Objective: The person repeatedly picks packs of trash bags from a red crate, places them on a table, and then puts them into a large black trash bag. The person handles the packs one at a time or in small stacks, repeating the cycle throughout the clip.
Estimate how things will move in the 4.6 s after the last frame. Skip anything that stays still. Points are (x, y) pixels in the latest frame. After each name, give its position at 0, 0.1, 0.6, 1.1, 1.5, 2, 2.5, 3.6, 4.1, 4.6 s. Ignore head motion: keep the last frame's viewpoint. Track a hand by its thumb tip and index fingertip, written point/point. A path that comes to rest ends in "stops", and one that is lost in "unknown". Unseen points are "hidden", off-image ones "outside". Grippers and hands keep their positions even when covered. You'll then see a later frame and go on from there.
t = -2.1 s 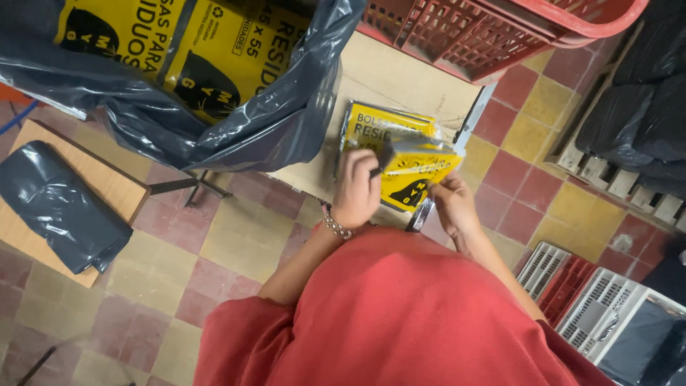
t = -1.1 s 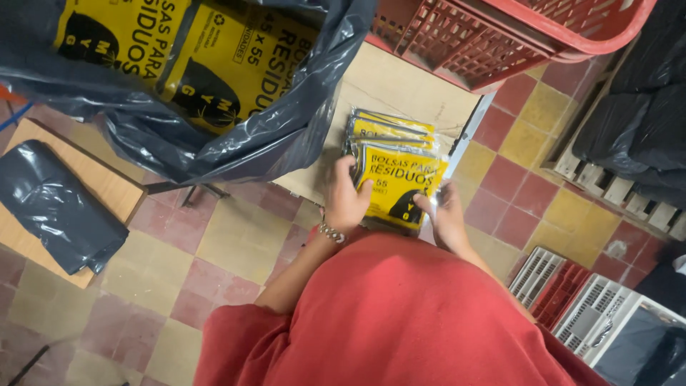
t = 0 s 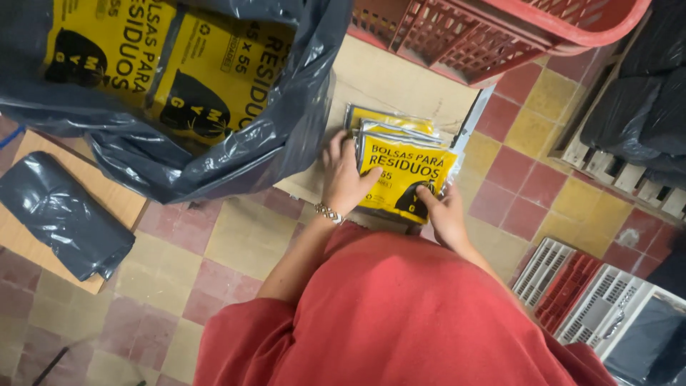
stack of yellow trash bag packs: (401, 169) (399, 170) (402, 178) (402, 175) (405, 172) (393, 182) (383, 185) (408, 183) (381, 175) (379, 181)
single yellow trash bag pack: hidden hidden hidden hidden hidden hidden hidden outside (524, 154) (381, 201)
left hand: (378, 168)/(358, 144) (377, 173)/(356, 149) (387, 193)/(355, 155) (387, 188)/(365, 168) (384, 174)/(362, 155) (394, 184)/(374, 163) (367, 200)/(350, 168) (362, 177)/(358, 158) (360, 172)/(356, 157) (383, 186)/(358, 153)
right hand: (415, 183)/(427, 173) (413, 184)/(426, 174) (421, 195)/(431, 186) (416, 187)/(426, 186) (420, 180)/(431, 167) (406, 190)/(423, 175) (457, 205)/(460, 184) outside (543, 147)/(554, 111) (402, 171)/(430, 141)

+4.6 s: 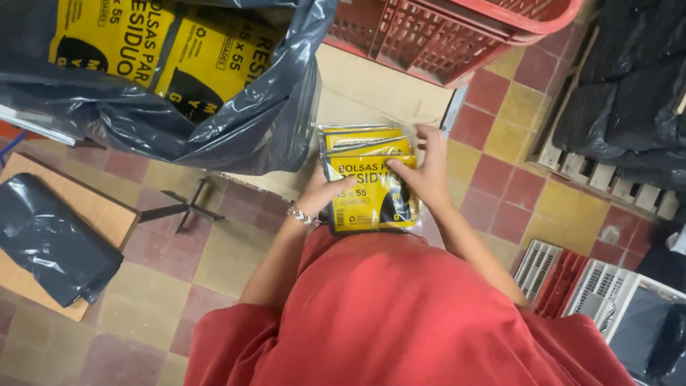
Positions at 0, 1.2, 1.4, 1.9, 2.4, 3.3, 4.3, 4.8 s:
stack of yellow trash bag packs: (368, 174) (387, 174) (388, 171) (388, 153) (391, 159) (394, 160) outside (168, 51)
large black trash bag: (171, 75) (171, 75) (171, 75) (171, 75) (171, 75) (171, 75) (166, 116) (151, 86)
left hand: (372, 176)/(347, 150) (363, 188)/(345, 133) (366, 196)/(348, 126) (374, 187)/(342, 134) (374, 176)/(351, 140) (388, 156)/(373, 152) outside (15, 67)/outside
right hand: (389, 161)/(413, 131) (413, 208)/(426, 145) (411, 191)/(435, 134) (391, 193)/(405, 156) (406, 181)/(425, 149) (480, 171)/(421, 158) outside (195, 48)/(214, 56)

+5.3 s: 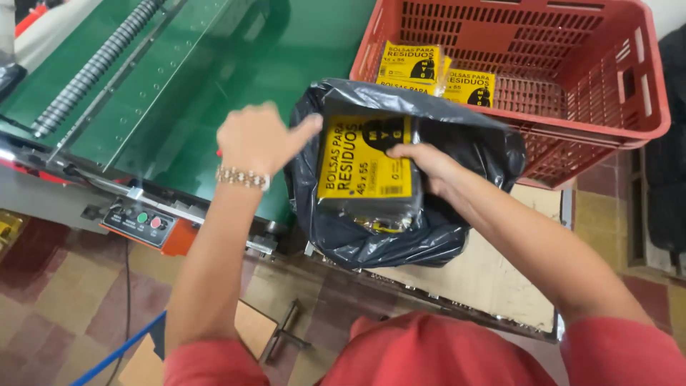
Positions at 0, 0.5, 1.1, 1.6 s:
stack of yellow trash bag packs: (368, 161) (337, 155) (363, 167) (363, 167)
large black trash bag: (399, 177) (383, 162) (398, 182) (398, 182)
left hand: (312, 121)/(277, 131) (285, 138)/(286, 151) (302, 144)/(293, 188) (587, 90)/(555, 99)
right hand: (386, 154)/(390, 157) (337, 159)/(350, 152) (436, 154)/(439, 151) (536, 208)/(531, 211)

